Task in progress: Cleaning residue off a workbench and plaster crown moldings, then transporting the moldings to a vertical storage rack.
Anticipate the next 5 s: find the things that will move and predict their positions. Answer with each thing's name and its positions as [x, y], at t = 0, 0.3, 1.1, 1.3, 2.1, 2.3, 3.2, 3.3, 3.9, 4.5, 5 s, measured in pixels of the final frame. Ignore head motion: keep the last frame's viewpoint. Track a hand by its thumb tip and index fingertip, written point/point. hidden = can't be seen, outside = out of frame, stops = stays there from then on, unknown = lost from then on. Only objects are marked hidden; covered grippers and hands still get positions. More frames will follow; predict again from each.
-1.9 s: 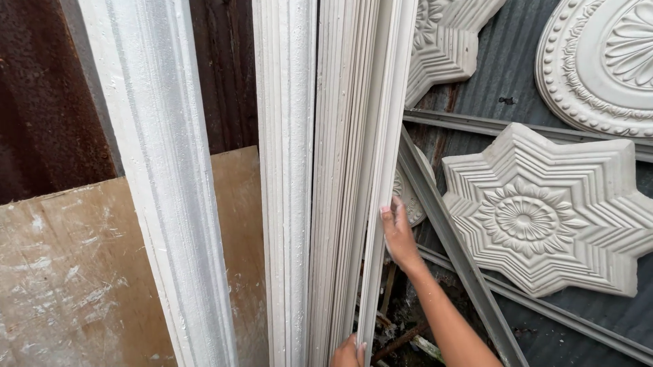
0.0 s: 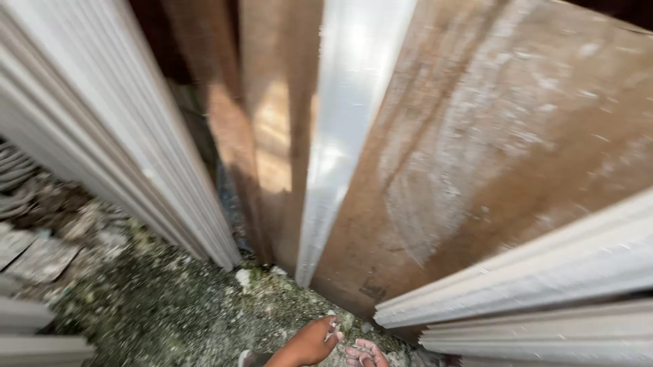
left hand: [335, 337]/[337, 323] [240, 315]/[240, 302] outside outside outside outside unknown
right hand: [363, 351]/[358, 341] [275, 313]/[272, 307] outside outside outside outside outside unknown

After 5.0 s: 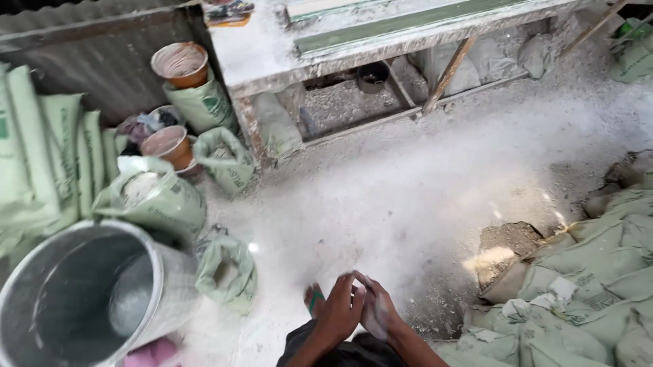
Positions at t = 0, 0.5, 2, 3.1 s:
long white plaster crown molding: [324, 5] [324, 5] outside outside
left hand: [362, 292]/[360, 275] [385, 145]/[388, 136] outside outside
right hand: [365, 281]/[347, 276] [375, 129]/[347, 132] outside/[395, 6] outside

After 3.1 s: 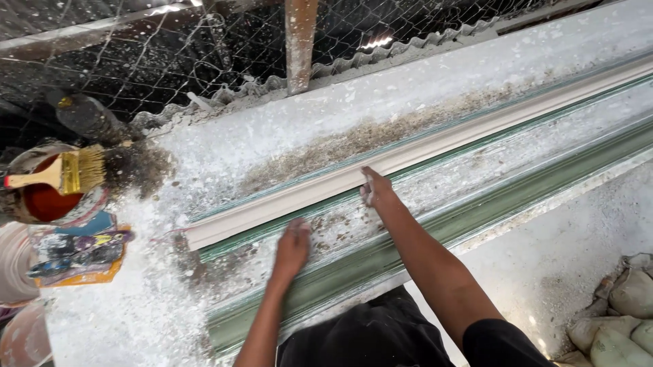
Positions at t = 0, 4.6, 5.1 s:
long white plaster crown molding: [418, 150] outside outside
right hand: [361, 168]/[367, 177] outside/[644, 248] outside

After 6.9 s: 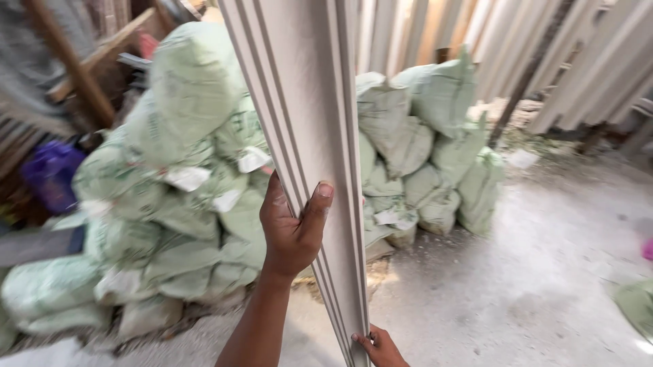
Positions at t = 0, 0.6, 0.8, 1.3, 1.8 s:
long white plaster crown molding: [314, 153] [490, 110] [537, 105] [500, 57] [529, 52]
left hand: [323, 191]/[316, 170] [582, 127]/[578, 114] [610, 108]/[605, 99] [583, 62]/[579, 45] [625, 50]/[615, 31]
right hand: [354, 334]/[359, 343] [481, 298]/[477, 292] [506, 283]/[502, 284] [528, 224]/[519, 232] [579, 182]/[573, 188]

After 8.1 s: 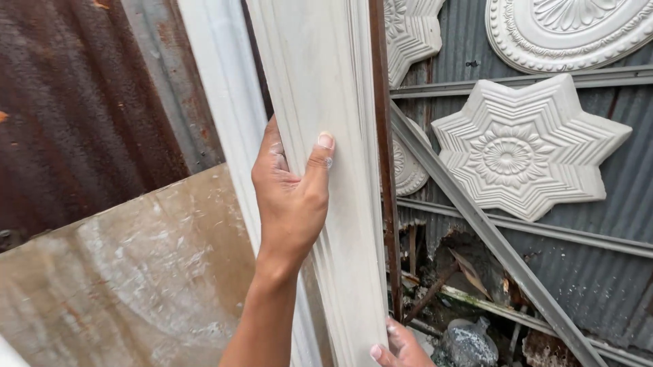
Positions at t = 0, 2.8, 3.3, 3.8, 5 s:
long white plaster crown molding: [324, 163] [379, 106] [380, 106] [375, 160] hidden
right hand: [376, 350]/[376, 316] [383, 102]/[380, 105] [383, 105]/[380, 108] [380, 168]/[381, 164] outside

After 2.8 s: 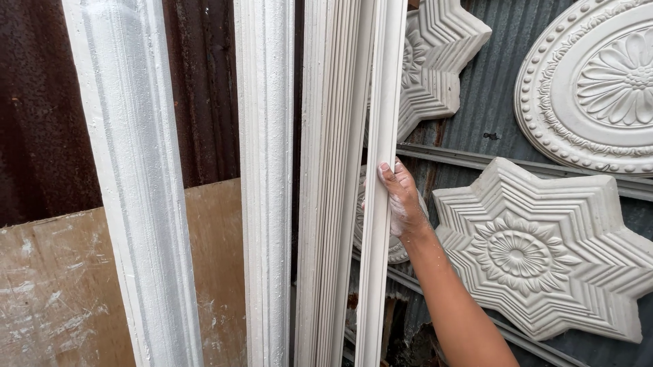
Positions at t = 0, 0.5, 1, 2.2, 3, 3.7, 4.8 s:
long white plaster crown molding: [381, 168] [382, 168] [366, 225] hidden hidden hidden hidden
right hand: [387, 165]/[383, 166] [387, 168]/[382, 170] [369, 244]/[372, 236] outside unknown

